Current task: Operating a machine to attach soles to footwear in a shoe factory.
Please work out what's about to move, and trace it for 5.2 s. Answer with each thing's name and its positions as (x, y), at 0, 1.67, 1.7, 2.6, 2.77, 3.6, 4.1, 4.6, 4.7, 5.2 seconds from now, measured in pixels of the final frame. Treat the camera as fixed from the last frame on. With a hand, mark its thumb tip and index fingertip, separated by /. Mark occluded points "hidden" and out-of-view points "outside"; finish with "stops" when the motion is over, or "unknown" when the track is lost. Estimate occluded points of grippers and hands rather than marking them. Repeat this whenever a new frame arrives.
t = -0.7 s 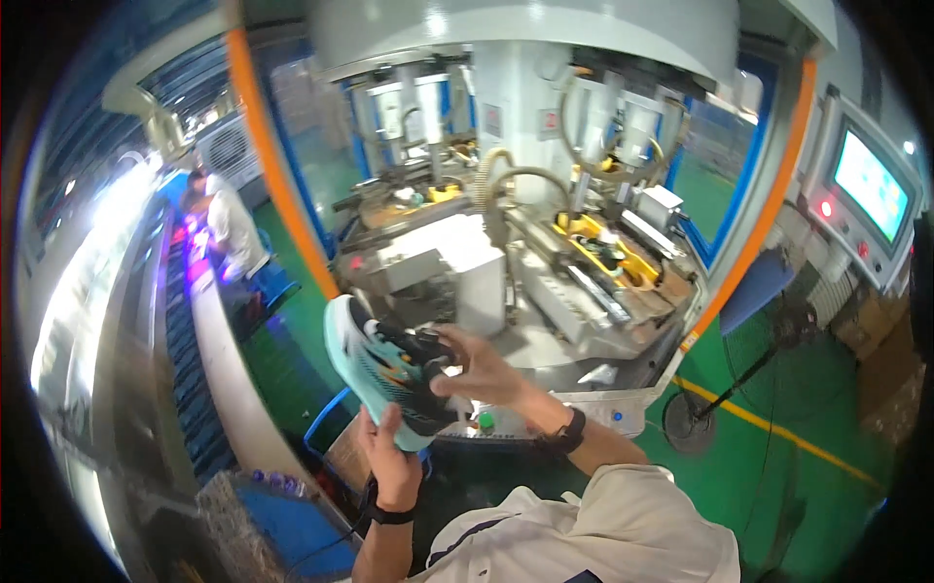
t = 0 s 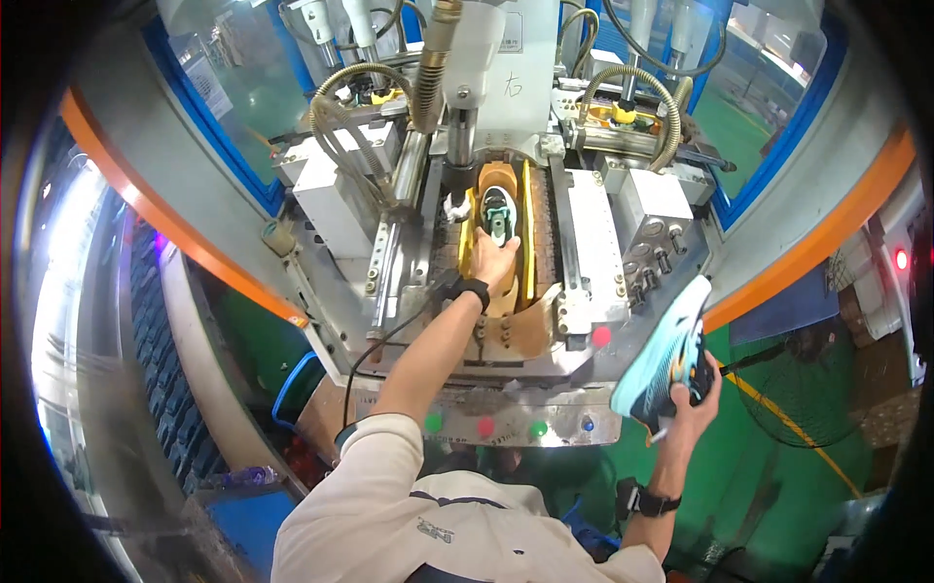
turquoise and black sneaker: (667, 364) (479, 222) (479, 222) (479, 222) (479, 222) hidden hidden hidden hidden hidden
turquoise and black sneaker: (498, 219) (350, 480) (351, 482) (362, 530) (361, 546) outside outside hidden hidden hidden
left hand: (514, 241)/(481, 228) (354, 515)/(350, 509) (356, 517)/(349, 510) (377, 557)/(373, 548) (382, 567)/(378, 562) outside outside unknown
right hand: (676, 381)/(705, 354) (426, 419)/(421, 411) (423, 418)/(417, 409) (475, 40)/(483, 34) (444, 175)/(435, 160) unknown

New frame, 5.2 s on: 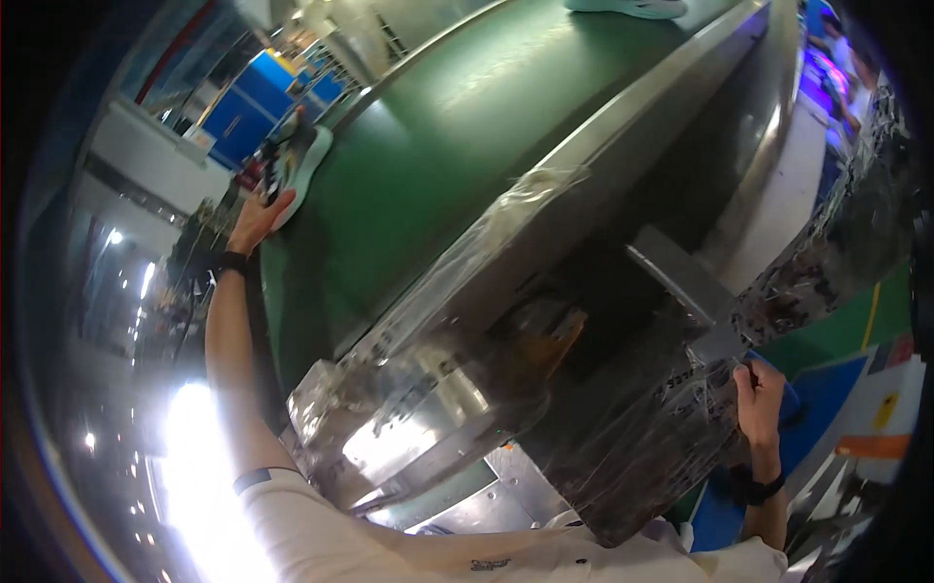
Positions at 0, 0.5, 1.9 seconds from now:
turquoise and black sneaker: (292, 165) (325, 193) (678, 408)
left hand: (289, 197)/(269, 186) (306, 250)/(261, 181) (629, 458)/(606, 423)
right hand: (739, 366)/(746, 376) (734, 357)/(738, 350) (686, 414)/(713, 366)

